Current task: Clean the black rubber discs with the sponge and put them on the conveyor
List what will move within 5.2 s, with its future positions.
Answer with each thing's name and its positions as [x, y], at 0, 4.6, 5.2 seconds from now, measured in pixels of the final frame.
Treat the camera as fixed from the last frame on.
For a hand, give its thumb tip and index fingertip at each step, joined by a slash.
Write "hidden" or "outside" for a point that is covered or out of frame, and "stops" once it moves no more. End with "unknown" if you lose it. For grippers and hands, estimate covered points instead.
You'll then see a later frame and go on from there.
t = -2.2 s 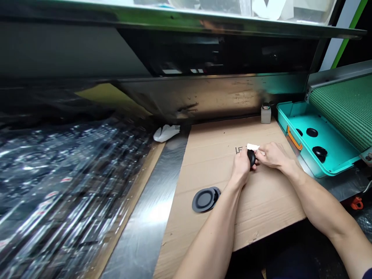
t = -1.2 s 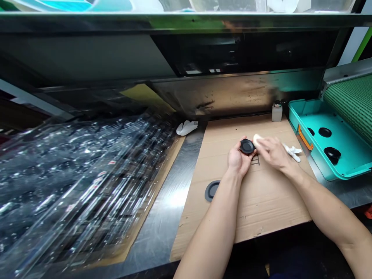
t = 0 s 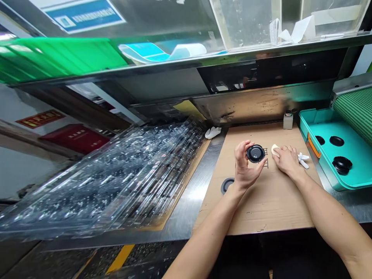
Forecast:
cream half-round sponge: [275, 150] [285, 153] [282, 147]
black rubber disc: [256, 153] [246, 144] [246, 144]
black rubber disc: [337, 141] [337, 141] [304, 146]

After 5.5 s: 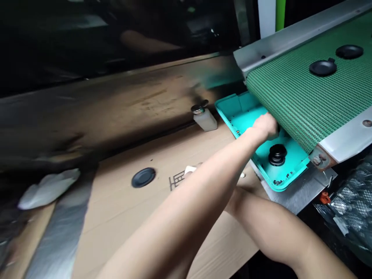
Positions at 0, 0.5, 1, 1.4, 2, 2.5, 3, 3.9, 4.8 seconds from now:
cream half-round sponge: [156, 183] [120, 185] [48, 220] [69, 230] outside [51, 262] [119, 190] outside outside
black rubber disc: [217, 159] [159, 187] [161, 183] [163, 185] [160, 192] [173, 183] [175, 185] [169, 184] [196, 180]

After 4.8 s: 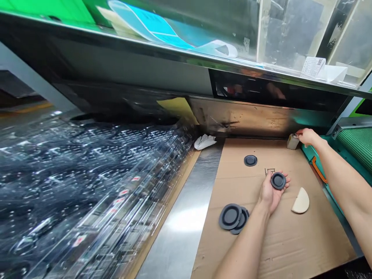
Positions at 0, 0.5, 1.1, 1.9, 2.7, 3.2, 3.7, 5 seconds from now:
cream half-round sponge: [301, 201] [301, 201] [301, 201] [301, 201] [301, 201] [301, 201] [301, 201] [296, 207]
small white cloth: hidden [293, 175] hidden hidden [289, 180] [285, 182] [283, 183] [311, 169]
black rubber disc: [278, 181] [276, 179] [281, 188] [282, 188] [270, 181] [275, 182] hidden [268, 174]
left hand: [271, 171]/[282, 171] [269, 166]/[281, 171] [277, 174]/[285, 187] [279, 177]/[287, 188] [267, 174]/[278, 174] [271, 172]/[278, 178] unknown
right hand: [298, 136]/[296, 134] [287, 172]/[285, 172] [283, 180]/[281, 183] [284, 181]/[282, 185] [292, 172]/[286, 170] [281, 183]/[279, 184] [282, 181]/[281, 185] [293, 206]/[287, 194]

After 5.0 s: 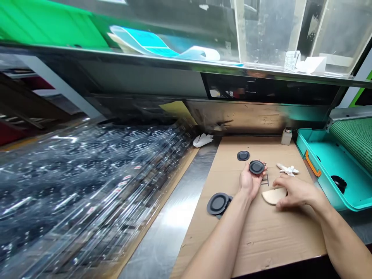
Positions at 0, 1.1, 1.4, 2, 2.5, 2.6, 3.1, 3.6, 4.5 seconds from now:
cream half-round sponge: [273, 196] [265, 172] [273, 162] [283, 167] [270, 165] [271, 163] [279, 176] stops
black rubber disc: [256, 167] [267, 168] [263, 170] [262, 170] [261, 171] [262, 173] [266, 170] [268, 171] [272, 174]
left hand: [249, 162]/[258, 160] [258, 165]/[267, 163] [258, 165]/[267, 163] [255, 165]/[265, 163] [258, 164]/[266, 162] [259, 164]/[268, 162] [276, 175]/[263, 155] [274, 173]/[271, 165] [274, 175]/[278, 167]
right hand: [279, 198]/[275, 187] [266, 177]/[263, 169] [266, 178]/[264, 171] [280, 170]/[281, 164] [268, 170]/[268, 166] [268, 169]/[269, 165] [279, 169]/[279, 175] [290, 163]/[287, 158] [285, 165]/[283, 164]

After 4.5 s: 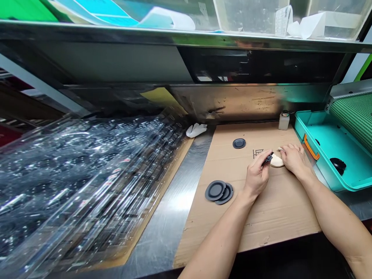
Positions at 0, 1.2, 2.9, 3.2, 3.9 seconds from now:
cream half-round sponge: [277, 160] [277, 160] hidden hidden [283, 142]
black rubber disc: [267, 159] [266, 158] [234, 144] stops
black rubber disc: outside outside outside [353, 119] [261, 154]
left hand: [270, 160]/[274, 152] [278, 165]/[259, 142] outside [354, 116]/[340, 116] [256, 150]/[262, 147]
right hand: [283, 150]/[281, 150] [273, 158]/[271, 149] unknown

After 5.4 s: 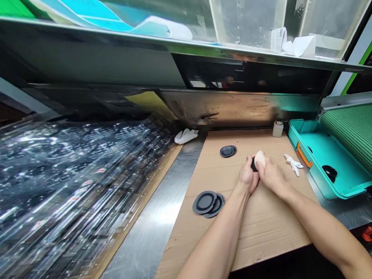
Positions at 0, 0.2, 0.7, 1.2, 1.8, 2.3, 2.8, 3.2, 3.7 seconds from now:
cream half-round sponge: [260, 160] [259, 165] [256, 166] [267, 162] [268, 163] [262, 158] stops
black rubber disc: [254, 164] [254, 165] [255, 164] [250, 162] [254, 163] [259, 170] [260, 173] [263, 173] [264, 171]
left hand: [250, 155]/[260, 152] [249, 155]/[259, 153] [251, 155]/[261, 154] [244, 156]/[248, 153] [249, 157]/[251, 152] [256, 158]/[262, 166] [259, 159]/[265, 165] [263, 159]/[267, 169] [263, 159]/[268, 171]
right hand: [261, 161]/[266, 162] [262, 162]/[266, 163] [258, 163]/[263, 167] [268, 157]/[272, 165] [273, 154]/[272, 156] [262, 164]/[260, 164] [263, 165]/[263, 168] [265, 165]/[266, 170] [267, 166]/[268, 171]

